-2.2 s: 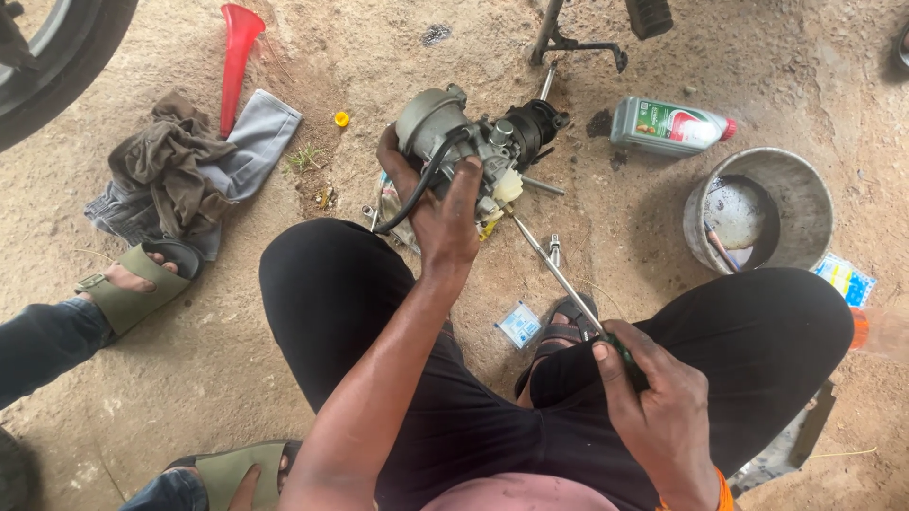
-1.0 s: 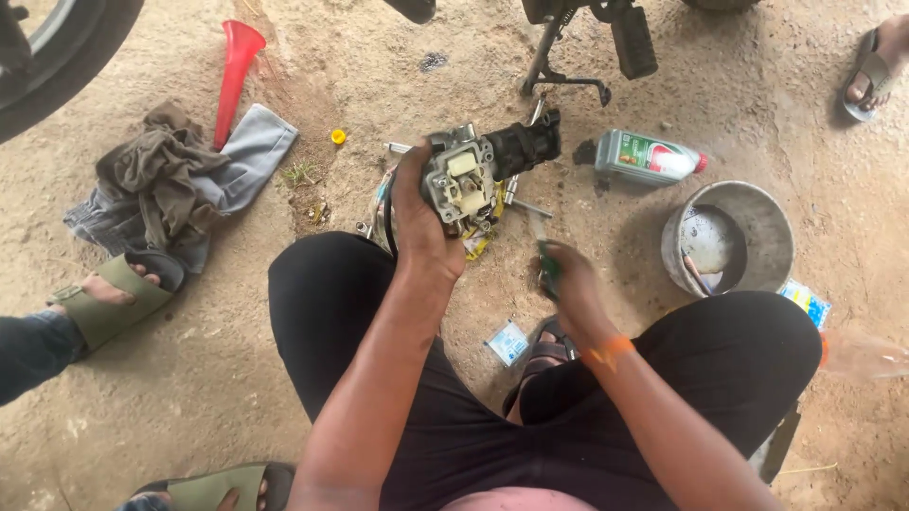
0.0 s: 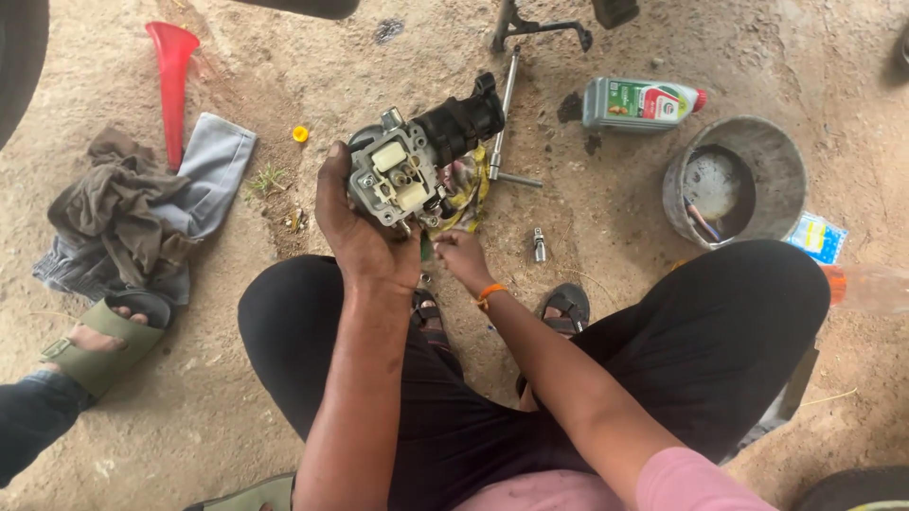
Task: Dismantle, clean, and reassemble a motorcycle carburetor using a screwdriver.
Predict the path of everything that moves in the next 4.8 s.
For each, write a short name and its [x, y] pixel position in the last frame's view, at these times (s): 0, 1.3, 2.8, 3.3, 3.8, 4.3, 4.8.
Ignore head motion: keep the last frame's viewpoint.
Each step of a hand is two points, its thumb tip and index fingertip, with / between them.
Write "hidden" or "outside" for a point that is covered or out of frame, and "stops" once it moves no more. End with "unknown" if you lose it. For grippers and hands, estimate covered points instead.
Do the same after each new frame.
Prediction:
carburetor body with black intake: [412, 159] [541, 214] hidden hidden hidden [530, 201] [539, 218]
silver metal float bowl: hidden hidden [762, 447] [780, 457] outside [670, 295] [688, 318]
left hand: [333, 155]/[372, 140] [479, 172]/[500, 177] unknown
right hand: [437, 243]/[433, 238] [577, 274]/[584, 225] [748, 438]/[777, 455] [774, 442]/[789, 462] outside [700, 338]/[704, 254] [758, 295]/[728, 290]

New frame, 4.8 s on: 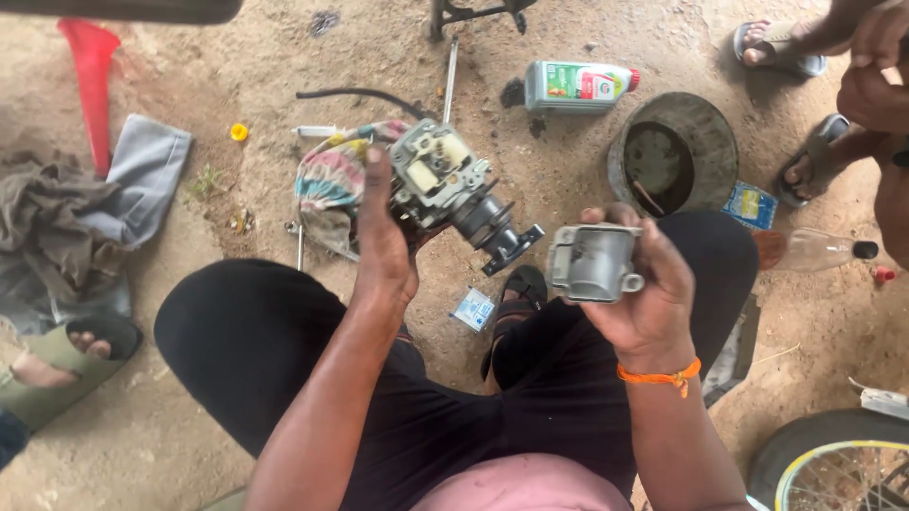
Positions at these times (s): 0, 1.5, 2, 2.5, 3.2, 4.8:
carburetor body with black intake: [449, 187] [471, 200] [470, 205] [476, 207] [481, 200] [496, 206]
silver metal float bowl: [594, 263] [464, 173] [463, 181] [472, 178] [472, 175] [461, 200]
left hand: [378, 163]/[397, 148] [422, 182]/[427, 173] [417, 184]/[436, 163] [403, 190]/[449, 171] [456, 202]/[433, 154] [479, 218]/[457, 168]
right hand: [650, 230]/[626, 230] [456, 219]/[479, 132] [449, 234]/[482, 137] [502, 271]/[522, 163] [489, 241]/[514, 184] [525, 241]/[575, 148]

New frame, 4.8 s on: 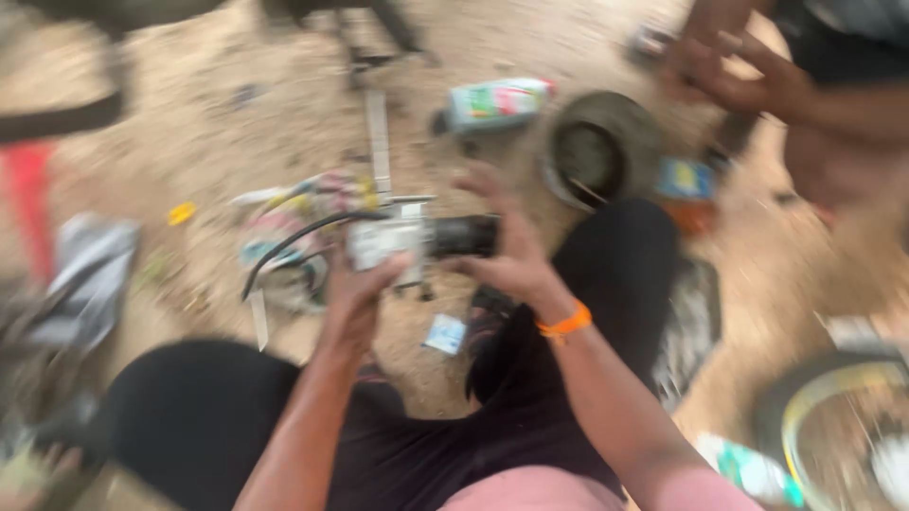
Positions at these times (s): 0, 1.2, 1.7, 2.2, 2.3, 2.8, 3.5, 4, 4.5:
carburetor body with black intake: [415, 241] hidden [340, 227] [333, 223] [331, 226] [322, 241] [339, 278] [357, 289] [354, 275]
silver metal float bowl: [381, 244] hidden [318, 220] [326, 248] [328, 255] [324, 268] [324, 271] [337, 268] [331, 263]
small metal screws: hidden hidden hidden hidden [576, 172] [369, 251] [355, 239] [362, 250] [350, 238]
right hand: [444, 269]/[464, 174] [657, 340]/[663, 344] [670, 333]/[666, 335] [682, 192]/[678, 194] [613, 177]/[622, 161] [383, 260]/[378, 247] [367, 258]/[358, 239] [371, 259]/[376, 247] [364, 244]/[349, 232]

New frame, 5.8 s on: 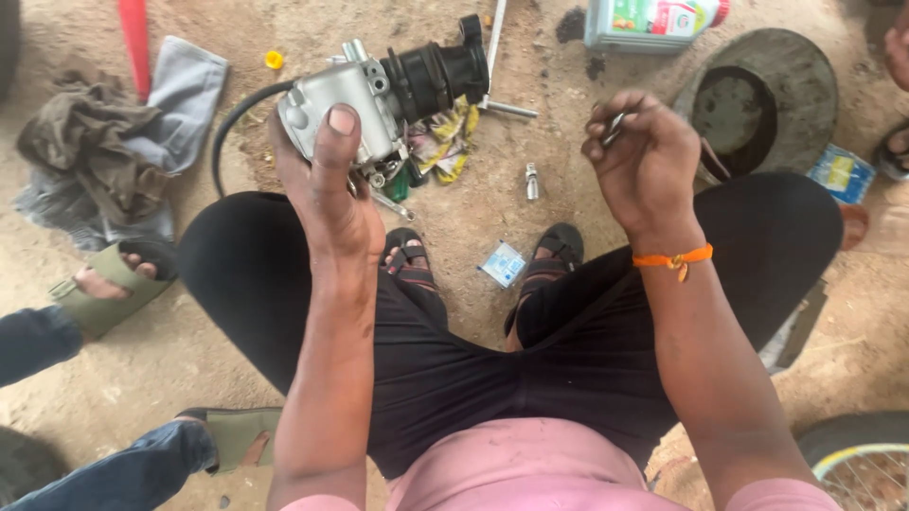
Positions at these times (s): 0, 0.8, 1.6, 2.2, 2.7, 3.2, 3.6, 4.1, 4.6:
carburetor body with black intake: [376, 102] [474, 158] hidden hidden [323, 157] [354, 203] [405, 172] [406, 178] [303, 114]
silver metal float bowl: [334, 116] [453, 135] hidden hidden [263, 135] [285, 166] hidden hidden hidden
left hand: [340, 124]/[315, 85] [469, 137]/[448, 125] unknown
right hand: [634, 116]/[624, 108] [467, 201]/[485, 97] unknown

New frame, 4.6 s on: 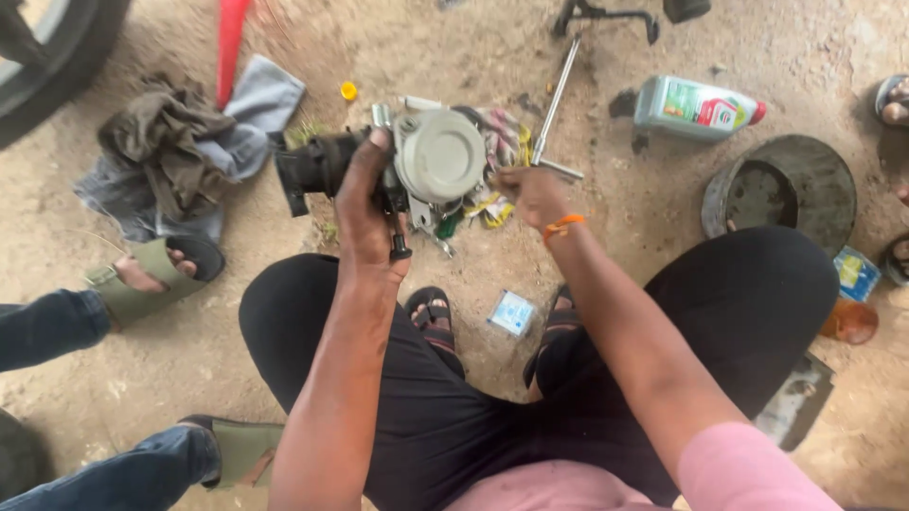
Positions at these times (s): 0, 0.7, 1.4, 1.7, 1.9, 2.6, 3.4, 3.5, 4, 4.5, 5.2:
carburetor body with black intake: [401, 163] [399, 137] [403, 138] [429, 168] [449, 179] [496, 237] [450, 167] [451, 152] [437, 149] [454, 175] [473, 190]
green-handled screwdriver: [452, 216] [452, 216] [452, 203] [682, 149] [612, 176] hidden [649, 157] [603, 48] [652, 69] hidden hidden
left hand: [380, 139]/[403, 131] [381, 110]/[406, 106] [383, 113]/[406, 106] [419, 141]/[440, 141] [454, 161]/[454, 154] [515, 250]/[472, 144] [479, 170]/[428, 125] [480, 161]/[429, 123] [468, 149]/[440, 120] [488, 178]/[412, 103] [505, 197]/[429, 106]
right hand: [508, 174]/[500, 169] [493, 181]/[493, 177] [473, 211]/[486, 209] [636, 113]/[630, 111] [573, 128]/[563, 116] [514, 196]/[529, 194] [602, 81]/[608, 63] [588, 24]/[595, 4] outside [628, 98]/[613, 86] [576, 113]/[569, 102]

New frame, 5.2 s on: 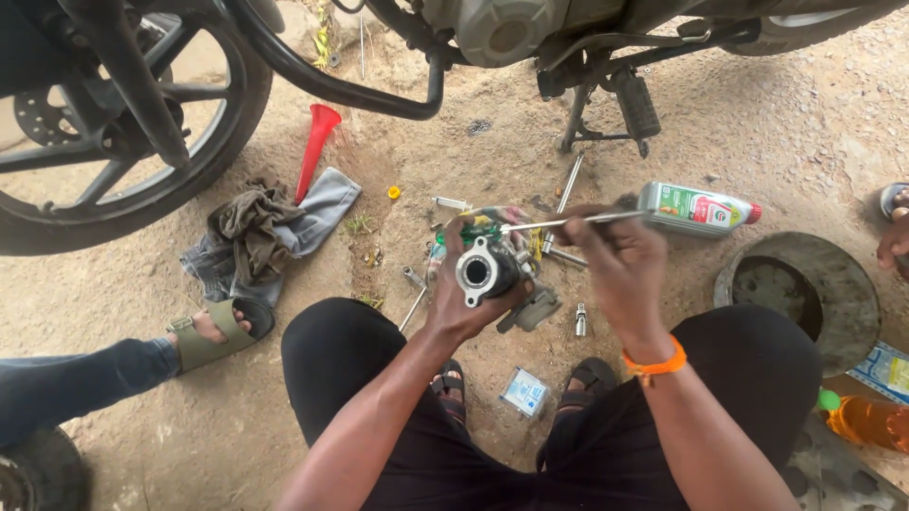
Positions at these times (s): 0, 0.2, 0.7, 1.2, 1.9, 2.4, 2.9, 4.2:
carburetor body with black intake: [500, 280] [499, 281] [491, 271] [466, 252] [483, 262] [486, 267] [485, 269] [470, 245]
green-handled screwdriver: [575, 221] [546, 229] [649, 183] [638, 254] [623, 345] [621, 349] [620, 341] [618, 269]
left hand: [527, 286]/[466, 215] [524, 288]/[463, 219] [524, 284]/[451, 207] [483, 244]/[461, 213] [507, 263]/[485, 230] [509, 268]/[485, 233] [511, 270]/[480, 235] [491, 238]/[468, 222]
right hand: [580, 220]/[574, 212] [553, 233]/[548, 219] [668, 173]/[637, 179] [641, 259]/[624, 238] [650, 386]/[655, 356] [659, 380]/[642, 359] [641, 369]/[637, 355] [651, 292]/[668, 270]

